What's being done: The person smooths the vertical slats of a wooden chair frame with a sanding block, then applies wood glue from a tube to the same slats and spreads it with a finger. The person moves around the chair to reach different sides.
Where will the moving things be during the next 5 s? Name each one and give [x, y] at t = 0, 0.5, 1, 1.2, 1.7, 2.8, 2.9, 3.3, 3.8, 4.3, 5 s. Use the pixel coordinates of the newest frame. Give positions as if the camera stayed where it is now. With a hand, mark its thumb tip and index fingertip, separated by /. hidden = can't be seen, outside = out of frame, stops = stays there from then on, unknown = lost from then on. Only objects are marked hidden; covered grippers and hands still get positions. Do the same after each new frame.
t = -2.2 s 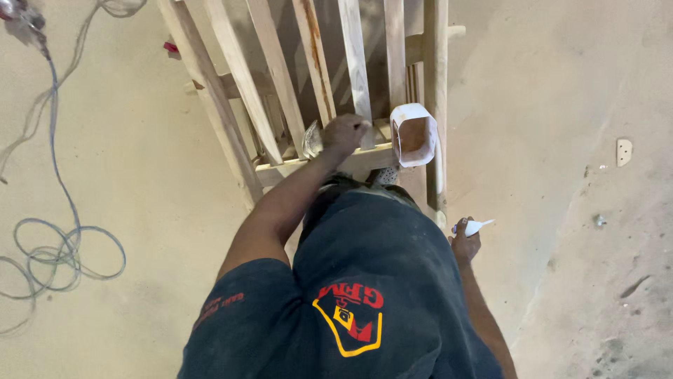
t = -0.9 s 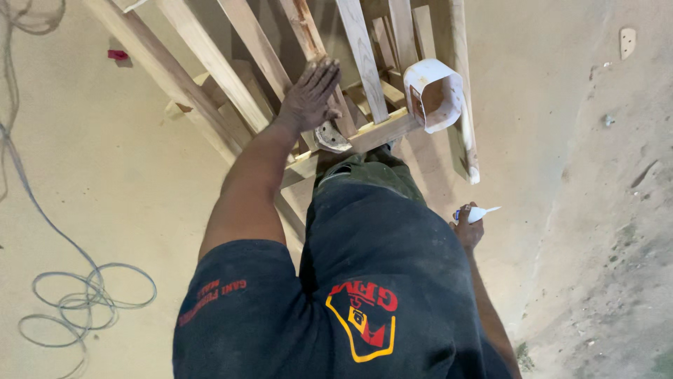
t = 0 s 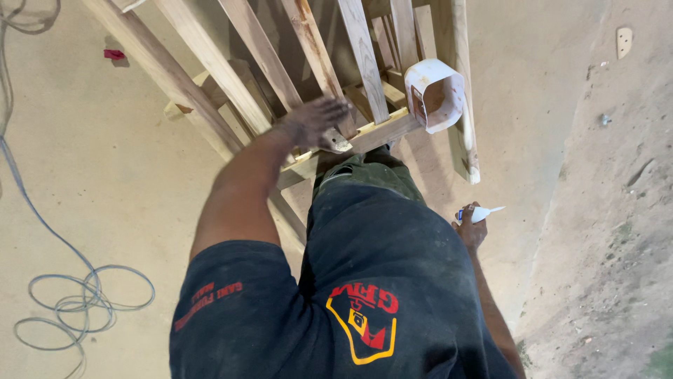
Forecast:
left hand: [334, 150]/[349, 109] [311, 34]/outside [333, 13]/outside [344, 49]/outside [335, 43]/outside [332, 65]/[325, 7] [331, 86]/[337, 31] [313, 10]/outside [341, 3]/outside [326, 21]/outside [329, 34]/outside

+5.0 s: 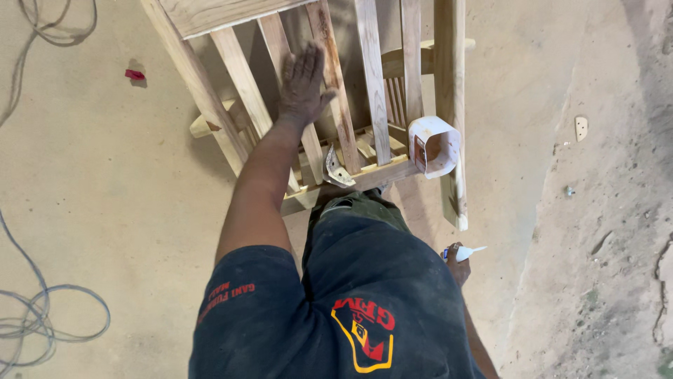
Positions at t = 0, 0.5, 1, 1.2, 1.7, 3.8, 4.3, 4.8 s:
left hand: [347, 85]/[324, 37] [341, 86]/[337, 35] [345, 106]/[348, 57] [342, 64]/[328, 13] unknown

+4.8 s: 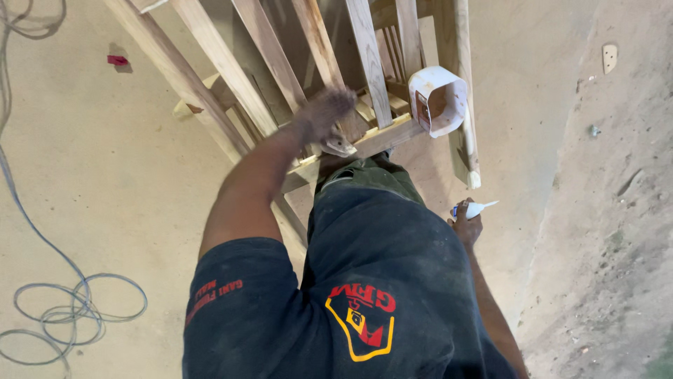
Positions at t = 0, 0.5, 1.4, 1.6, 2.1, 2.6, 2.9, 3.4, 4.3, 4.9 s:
small white glue bottle with nozzle: [473, 210] [474, 211] [448, 152] [437, 132] [310, 33] outside outside [265, 10] [282, 45] [288, 57]
left hand: [345, 138]/[355, 94] [343, 158]/[355, 119] [409, 144]/[406, 129] [425, 148]/[430, 133] [309, 45]/[300, 38] outside outside [268, 13]/[254, 6] [283, 47]/[273, 40] [290, 61]/[279, 53]
right hand: [464, 195]/[467, 195] [466, 197]/[469, 195] [440, 147]/[442, 133] [433, 134]/[427, 114] [445, 151]/[435, 143] [442, 175]/[436, 178] [449, 178]/[438, 181] stops

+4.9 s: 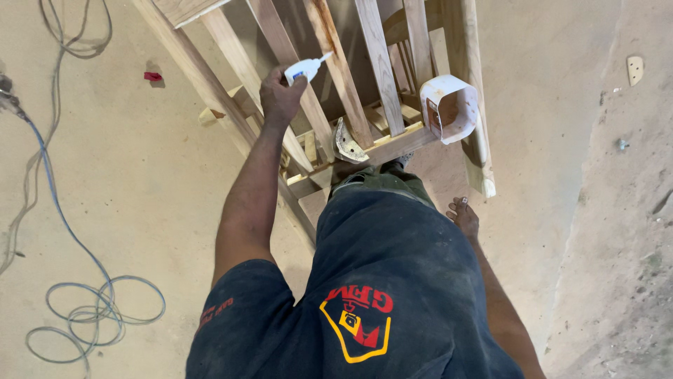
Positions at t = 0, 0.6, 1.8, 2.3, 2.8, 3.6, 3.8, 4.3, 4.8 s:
small white glue bottle with nozzle: [303, 71] [308, 82] [316, 97] [323, 108] [325, 114] [328, 124] [324, 116] [331, 119] [355, 143]
left hand: [304, 75]/[294, 67] [310, 88]/[301, 80] [318, 102]/[309, 95] [325, 114]/[317, 106] [329, 119]/[319, 109] [329, 125]/[321, 114] [329, 122]/[320, 113] [335, 125]/[334, 118] [376, 146]/[368, 134]
right hand: [464, 189]/[453, 194] [464, 190]/[452, 195] [463, 191]/[451, 196] [463, 189]/[451, 194] [464, 189]/[452, 194] [465, 187]/[453, 193] [464, 188]/[452, 193] [458, 172]/[447, 177] [443, 112]/[430, 126]

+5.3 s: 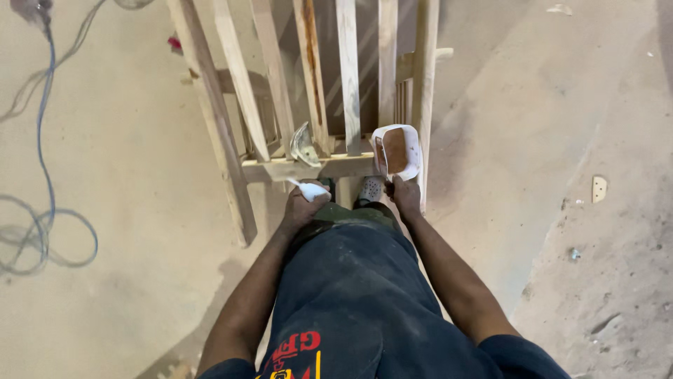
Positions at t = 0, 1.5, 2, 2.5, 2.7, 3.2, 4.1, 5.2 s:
small white glue bottle with nozzle: [312, 192] [277, 298] [277, 307] [278, 315] [281, 320] [275, 330] [232, 348] [107, 282]
white plastic tub of brown powder: [397, 152] [298, 287] [298, 286] [293, 282] [294, 287] [282, 301] [225, 332] [104, 254]
left hand: [333, 192]/[328, 183] [287, 284]/[284, 279] [286, 293]/[282, 290] [286, 300]/[281, 298] [288, 304]/[283, 301] [280, 316]/[276, 313] [232, 332]/[231, 330] [116, 270]/[117, 267]
right hand: [390, 166]/[381, 180] [341, 277]/[344, 271] [401, 210]/[423, 194] [405, 178]/[418, 167] [402, 160]/[420, 148] [403, 213]/[419, 215] [290, 245]/[302, 243] [251, 182]/[269, 178]

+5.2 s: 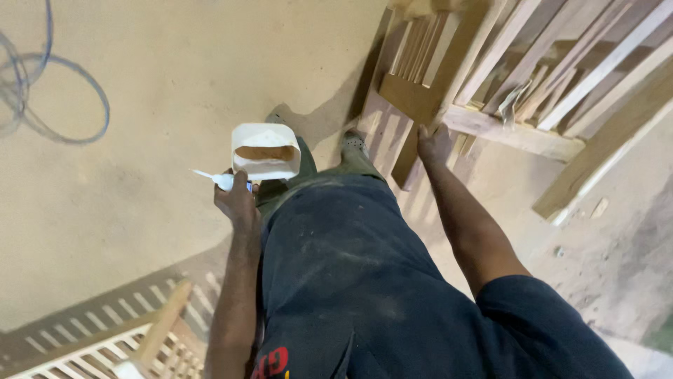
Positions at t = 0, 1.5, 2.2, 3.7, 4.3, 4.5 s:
small white glue bottle with nozzle: [226, 182] outside [329, 53] outside outside outside
white plastic tub of brown powder: [265, 152] outside [314, 104] [295, 377] outside outside
left hand: [242, 171]/[235, 167] outside [323, 77]/[328, 69] outside outside outside
right hand: [417, 118]/[435, 120] [362, 146]/[355, 163] [205, 181]/[199, 174] [216, 335]/[218, 320] outside outside

